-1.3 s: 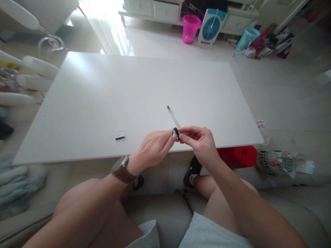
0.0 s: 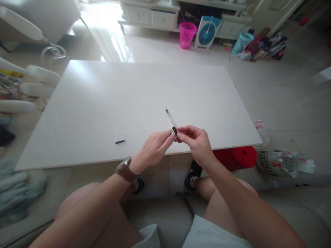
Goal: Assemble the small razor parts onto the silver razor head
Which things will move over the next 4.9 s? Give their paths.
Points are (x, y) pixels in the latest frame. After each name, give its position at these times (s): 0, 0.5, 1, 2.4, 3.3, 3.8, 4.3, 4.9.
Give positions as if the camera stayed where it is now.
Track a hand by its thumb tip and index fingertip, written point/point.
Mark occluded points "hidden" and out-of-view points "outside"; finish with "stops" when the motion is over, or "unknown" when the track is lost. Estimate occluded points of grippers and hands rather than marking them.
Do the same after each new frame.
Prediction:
silver razor head: (173, 134) (174, 134) (173, 134) (173, 134) (176, 135) (177, 137) (180, 141) (181, 142)
black razor cartridge: (175, 130) (176, 130) (175, 130) (176, 131) (179, 130) (179, 132) (183, 134) (184, 135)
left hand: (175, 135)/(179, 142) (173, 136)/(175, 141) (173, 135)/(172, 143) (174, 137)/(170, 144) (178, 139)/(175, 146) (177, 142)/(175, 146) (179, 146)/(180, 151) (179, 147)/(179, 154)
right hand: (175, 133)/(176, 131) (175, 133)/(176, 131) (175, 134)/(176, 132) (175, 135)/(176, 134) (179, 134)/(178, 131) (180, 134)/(179, 132) (184, 139)/(183, 135) (186, 139)/(186, 138)

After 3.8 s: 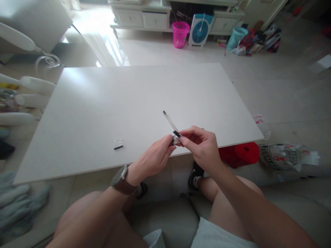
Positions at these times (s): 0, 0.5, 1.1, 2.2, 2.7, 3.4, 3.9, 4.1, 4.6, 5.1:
silver razor head: (175, 140) (178, 144) (180, 145) (184, 144) stops
black razor cartridge: (177, 134) (180, 137) (182, 138) (187, 138) stops
left hand: (175, 145)/(173, 149) (178, 149)/(179, 154) (177, 150)/(178, 157) (181, 149)/(180, 158) (182, 149)/(183, 157) (183, 147)/(185, 154) (178, 147)/(180, 155) (181, 147)/(182, 155) stops
right hand: (178, 137)/(177, 135) (182, 142)/(181, 138) (184, 143)/(183, 141) (187, 142)/(186, 140) (185, 142)/(189, 142) (187, 139)/(188, 137) (183, 146)/(187, 140) (185, 145)/(188, 141) (187, 139)/(187, 138) (189, 139)/(186, 138)

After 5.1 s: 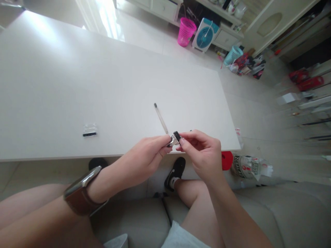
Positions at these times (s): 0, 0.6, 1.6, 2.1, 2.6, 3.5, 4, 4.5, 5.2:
silver razor head: (173, 142) (172, 142) (169, 136) (167, 125) (163, 117) (164, 119) (163, 118) (163, 119) (161, 121)
black razor cartridge: (177, 137) (175, 137) (172, 131) (182, 118) (178, 108) (168, 112) (167, 115) (167, 115) (165, 117)
left hand: (171, 146)/(167, 156) (170, 147)/(170, 155) (171, 142)/(172, 148) (168, 129)/(168, 139) (163, 119)/(159, 130) (164, 121)/(161, 131) (162, 122)/(158, 131) stops
right hand: (179, 139)/(176, 137) (177, 139)/(174, 136) (173, 133)/(172, 131) (183, 118)/(182, 118) (180, 108)/(180, 109) (169, 117)/(171, 115) (167, 118)/(168, 114) (167, 119)/(167, 116) (166, 120)/(165, 117)

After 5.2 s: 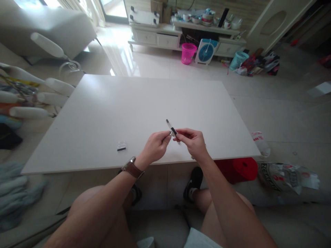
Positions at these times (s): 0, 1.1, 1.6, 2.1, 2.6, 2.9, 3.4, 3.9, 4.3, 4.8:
left hand: (171, 136)/(170, 143) (172, 140)/(174, 144) (172, 141)/(174, 145) (175, 140)/(174, 146) stops

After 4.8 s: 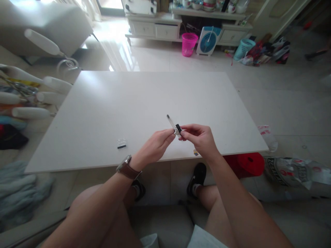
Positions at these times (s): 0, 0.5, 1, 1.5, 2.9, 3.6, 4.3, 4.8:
silver razor head: (176, 132) (176, 132) (176, 132) (176, 131) (177, 131) (178, 134) (178, 138) (177, 138)
left hand: (177, 135)/(177, 142) (177, 135)/(176, 142) (177, 135)/(174, 143) (177, 135)/(174, 143) (177, 135)/(174, 143) (177, 138)/(176, 148) (175, 142)/(173, 151) (174, 141)/(173, 151)
right hand: (179, 133)/(178, 128) (179, 134)/(178, 129) (179, 134)/(178, 129) (178, 133)/(178, 129) (180, 131)/(179, 128) (182, 134)/(182, 131) stops

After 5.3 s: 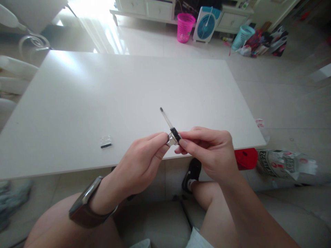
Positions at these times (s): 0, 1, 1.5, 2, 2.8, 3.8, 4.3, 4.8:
silver razor head: (171, 140) (172, 140) (171, 142) stops
black razor cartridge: (176, 135) (176, 135) (174, 138) (175, 140) (176, 144) stops
left hand: (168, 144)/(167, 156) (171, 143)/(170, 155) (172, 144)/(167, 158) (171, 145)/(165, 159) (165, 152)/(167, 159) (171, 151)/(170, 155) (169, 150)/(170, 154) (167, 148)/(167, 152)
right hand: (178, 142)/(176, 136) (177, 143)/(176, 136) (175, 146)/(175, 139) (175, 149)/(175, 140) (175, 152)/(171, 146) (179, 149)/(171, 148) (180, 148)/(171, 151) (179, 147)/(174, 154)

